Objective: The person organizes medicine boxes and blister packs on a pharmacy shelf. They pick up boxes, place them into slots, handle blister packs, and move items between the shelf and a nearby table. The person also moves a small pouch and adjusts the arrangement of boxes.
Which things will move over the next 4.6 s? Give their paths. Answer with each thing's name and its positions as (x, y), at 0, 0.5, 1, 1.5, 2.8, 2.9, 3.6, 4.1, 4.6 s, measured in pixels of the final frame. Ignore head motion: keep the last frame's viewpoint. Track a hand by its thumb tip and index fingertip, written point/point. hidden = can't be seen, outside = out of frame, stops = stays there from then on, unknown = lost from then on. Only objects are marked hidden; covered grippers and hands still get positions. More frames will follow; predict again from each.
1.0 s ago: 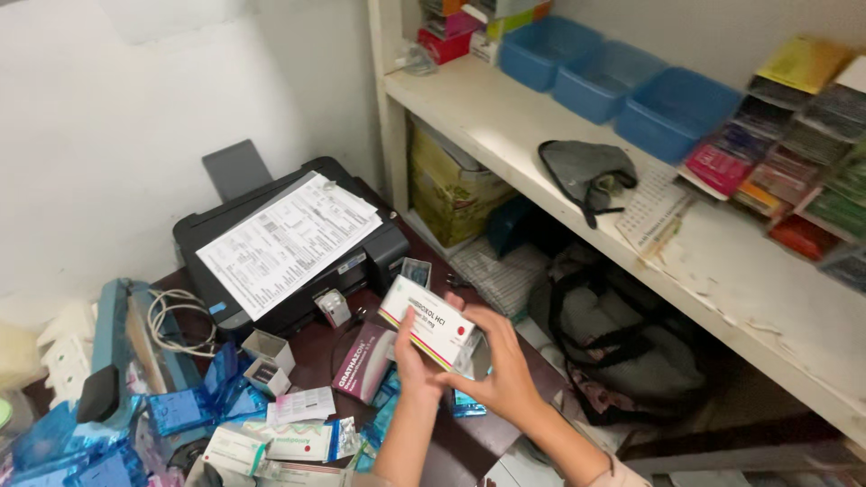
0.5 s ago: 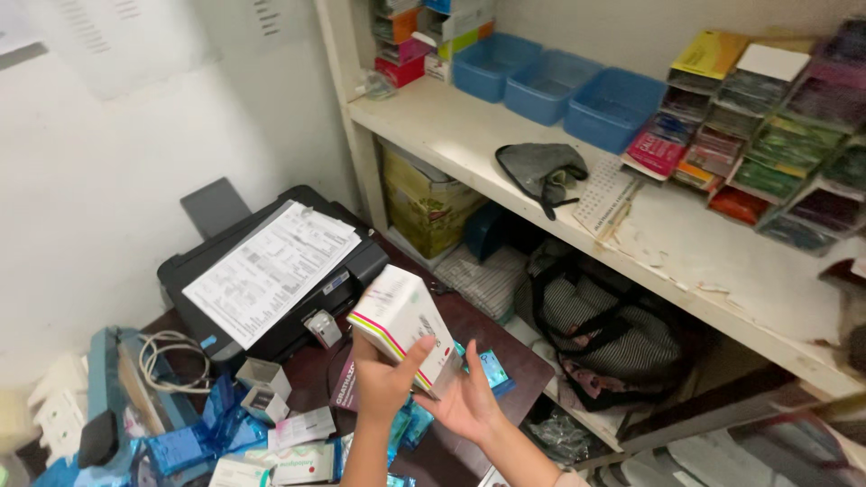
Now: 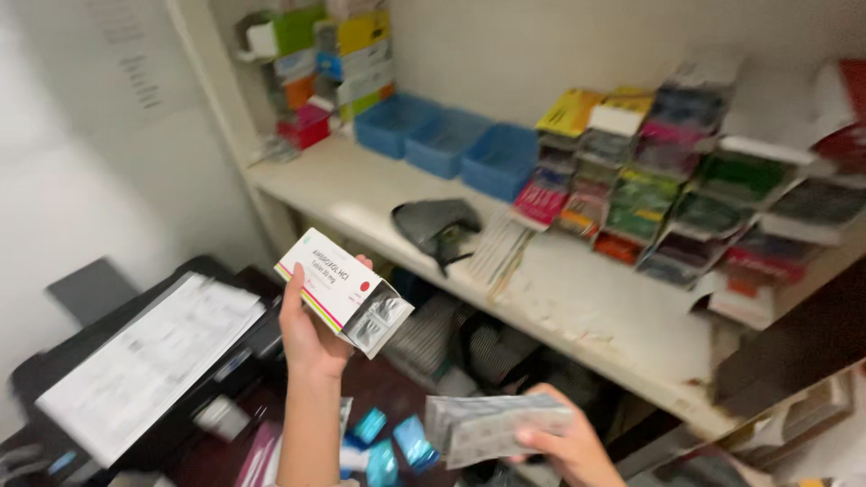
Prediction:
white Ambroxol medicine box: (338, 287) (527, 216) (579, 230) (432, 175) (618, 104) (616, 105) (612, 91) (624, 27) (599, 33)
stack of long gray blister strips: (492, 426) (610, 297) hidden hidden (598, 299) stops
small silver blister pack: (379, 319) (545, 258) (620, 284) (590, 260) (562, 286) stops
left hand: (294, 266)/(335, 250) (490, 172)/(528, 173) (549, 196)/(585, 192) (428, 133)/(452, 140) (544, 103)/(542, 93) (545, 109)/(542, 98) (562, 156)/(572, 139) (578, 130)/(563, 76) (599, 76)/(587, 38)
right hand: (513, 425)/(512, 397) (624, 346)/(618, 303) (644, 323)/(642, 284) (575, 293)/(566, 267) (642, 117)/(643, 106) (643, 129)/(642, 109) (639, 104)/(638, 104) (678, 32)/(678, 27) (606, 84)/(642, 24)

